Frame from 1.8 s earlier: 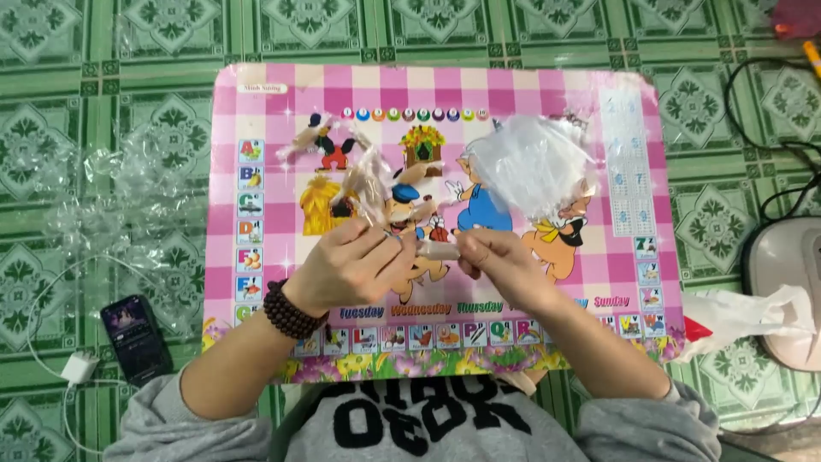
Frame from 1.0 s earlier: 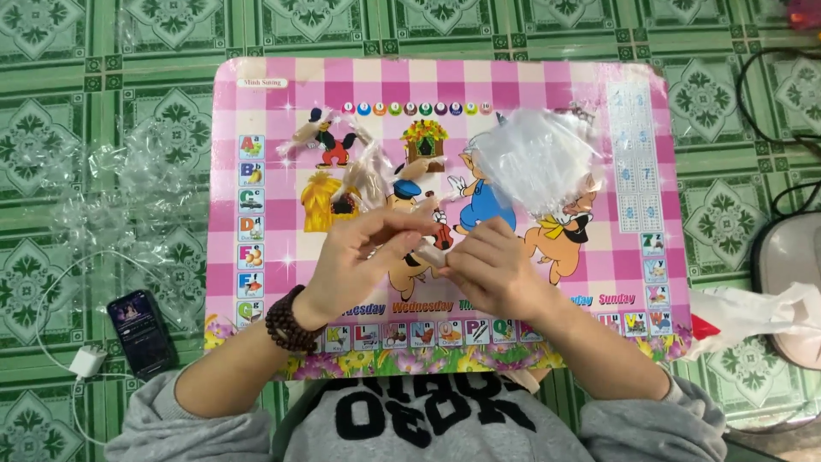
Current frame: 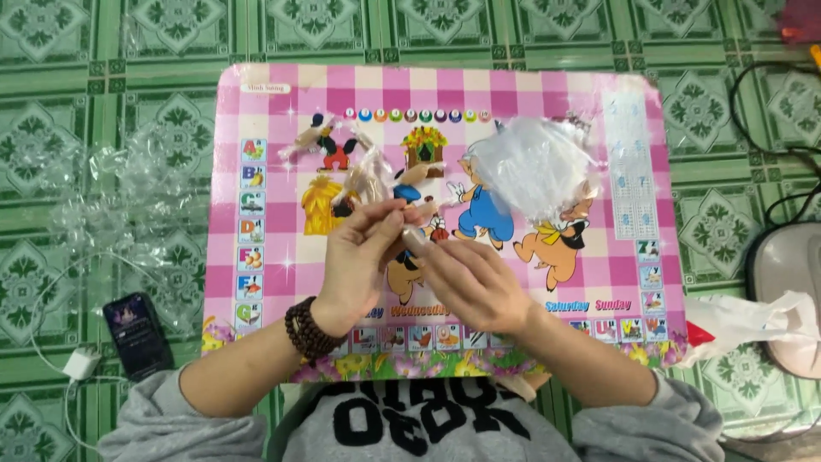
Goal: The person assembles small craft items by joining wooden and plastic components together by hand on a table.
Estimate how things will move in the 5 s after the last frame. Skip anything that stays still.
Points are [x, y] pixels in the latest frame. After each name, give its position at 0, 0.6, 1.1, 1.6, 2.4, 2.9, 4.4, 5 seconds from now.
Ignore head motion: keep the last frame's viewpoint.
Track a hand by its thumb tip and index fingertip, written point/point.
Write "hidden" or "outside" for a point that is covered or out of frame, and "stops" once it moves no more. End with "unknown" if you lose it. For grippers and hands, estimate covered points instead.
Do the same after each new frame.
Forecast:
small wooden piece wrapped in clear plastic: [414, 239] [437, 252] [443, 255] [435, 272] [421, 226] [333, 158] stops
tan wooden piece in clear plastic wrapper: [369, 182] [369, 182] [369, 182] [369, 182] [369, 182] [369, 182] [461, 246] [452, 252]
left hand: [398, 215]/[403, 201] [411, 245]/[424, 244] [428, 279]/[450, 285] [412, 241]/[415, 303] [393, 208]/[394, 212] [330, 169]/[307, 172] [432, 257]/[442, 226] [428, 249]/[441, 236]
right hand: [435, 263]/[416, 258] [456, 250]/[453, 247] [461, 242]/[453, 233] [469, 268]/[450, 276] [450, 243]/[440, 220] [441, 267]/[421, 260] [442, 254]/[446, 231] [449, 258]/[451, 228]

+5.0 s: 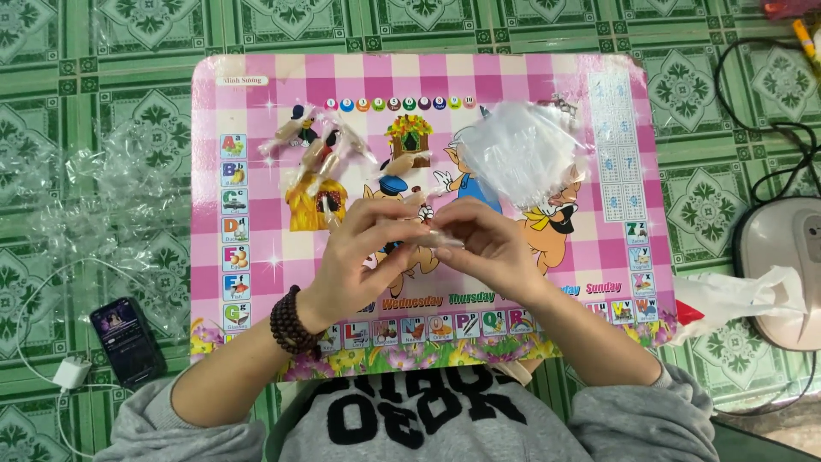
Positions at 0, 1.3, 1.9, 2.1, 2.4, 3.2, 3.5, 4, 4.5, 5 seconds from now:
tan wooden piece in clear plastic wrapper: [436, 240] [445, 235] [446, 215] [433, 222] [424, 231] [421, 226] [416, 225] [425, 230] [427, 245] [429, 254]
left hand: [415, 242]/[427, 228] [412, 248]/[414, 258] [438, 265]/[425, 272] [441, 269]/[426, 276] [437, 289]/[432, 278] [416, 242]/[414, 216] [414, 238]/[412, 216] [426, 246]/[424, 219] [421, 257]/[428, 240] [421, 263]/[427, 258]
right hand: [436, 250]/[437, 221] [463, 212]/[431, 208] [474, 193]/[452, 189] [436, 246]/[439, 209] [443, 222]/[439, 210] [437, 234]/[427, 213] [433, 230]/[426, 217] [445, 226]/[439, 213] [429, 256]/[429, 234] [441, 266]/[443, 255]

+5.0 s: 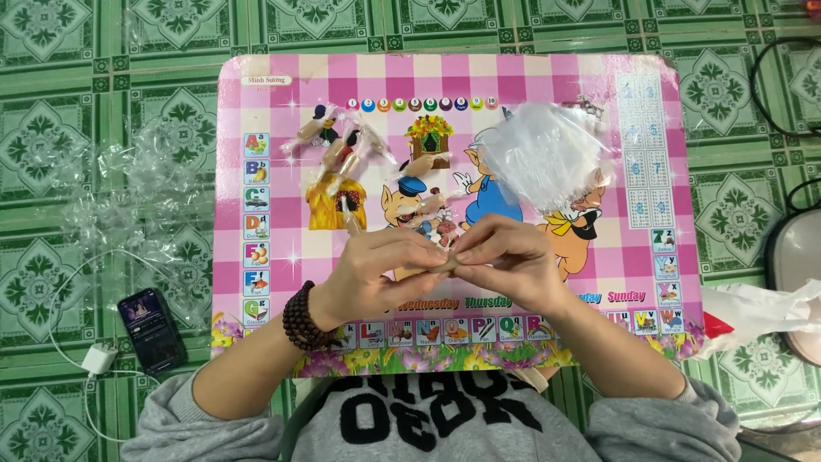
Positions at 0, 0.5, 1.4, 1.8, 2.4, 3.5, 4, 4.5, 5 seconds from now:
tan wooden piece in clear plastic wrapper: [445, 263] [439, 258] [445, 261] [448, 267] [446, 248] [442, 251] [443, 242] [446, 249] [435, 255]
left hand: [437, 269]/[443, 264] [441, 266]/[453, 248] [444, 265]/[456, 252] [442, 271]/[451, 263] [427, 256]/[447, 227] [420, 250]/[423, 249] [421, 240]/[427, 234] [416, 247]/[427, 243] [413, 239]/[405, 264]
right hand: [457, 271]/[459, 260] [450, 263]/[448, 254] [453, 265]/[455, 258] [454, 271]/[458, 265] [455, 255]/[461, 237] [462, 263]/[463, 249] [464, 256]/[467, 241] [475, 252]/[469, 236] [465, 256]/[445, 251]

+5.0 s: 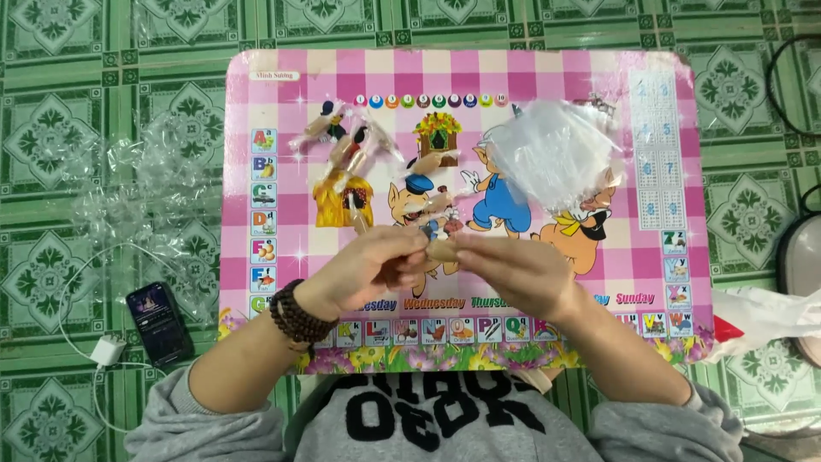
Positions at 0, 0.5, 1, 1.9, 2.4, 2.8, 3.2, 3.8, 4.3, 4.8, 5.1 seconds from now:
tan wooden piece in clear plastic wrapper: [443, 250] [459, 252] [447, 238] [489, 245] [482, 237] [476, 239] [477, 238] [456, 238] [445, 247] [465, 234] [445, 241]
left hand: [421, 234]/[412, 258] [434, 249]/[437, 248] [412, 235]/[408, 253] [447, 248]/[461, 264] [448, 251]/[453, 254] [446, 253]/[451, 251] [443, 257]/[450, 250] [414, 238]/[432, 234] [410, 236]/[392, 264] [420, 235]/[448, 228] [418, 241]/[412, 253]
right hand: [474, 252]/[453, 247] [483, 255]/[473, 237] [484, 239]/[479, 198] [457, 263]/[454, 239] [469, 240]/[448, 231] [480, 233]/[449, 229] [483, 235]/[448, 228] [495, 230]/[486, 239] [492, 243]/[470, 250] [503, 230]/[500, 225] [481, 243]/[483, 237]

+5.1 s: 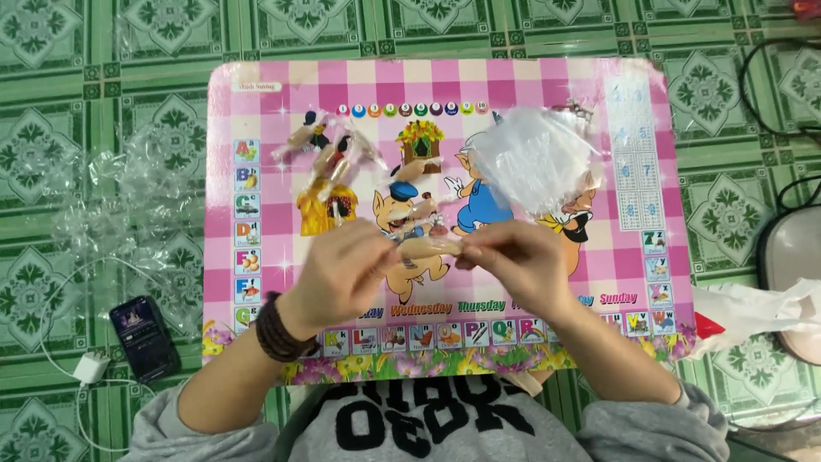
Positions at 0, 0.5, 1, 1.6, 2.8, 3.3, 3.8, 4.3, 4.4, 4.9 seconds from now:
tan wooden piece in clear plastic wrapper: [426, 248] [440, 242] [436, 250] [425, 259] [423, 269] [428, 263] [429, 277] [425, 277] stops
left hand: [398, 249]/[393, 261] [407, 259]/[421, 208] [393, 243]/[405, 240] [390, 238]/[380, 292] [398, 266]/[402, 253] [392, 236]/[395, 285] [430, 284]/[439, 266] [429, 287]/[434, 263] stops
right hand: [463, 249]/[464, 243] [481, 249]/[480, 246] [476, 245]/[475, 239] [500, 254]/[473, 262] [458, 277]/[446, 281] [471, 260]/[455, 260] [451, 266]/[438, 273] [454, 267]/[445, 277] stops

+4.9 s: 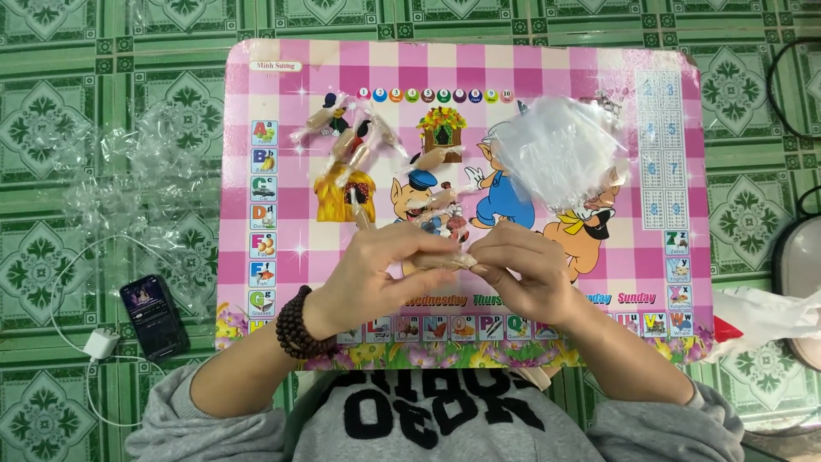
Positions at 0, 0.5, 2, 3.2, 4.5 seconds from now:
left hand: [446, 274]/[455, 249] [427, 258]/[453, 243] [419, 238]/[400, 279] [417, 231]/[413, 276] [438, 247]/[438, 294]
right hand: [474, 257]/[466, 266] [482, 255]/[469, 262] [495, 247]/[473, 256] [498, 240]/[476, 239] [451, 277]/[446, 261]

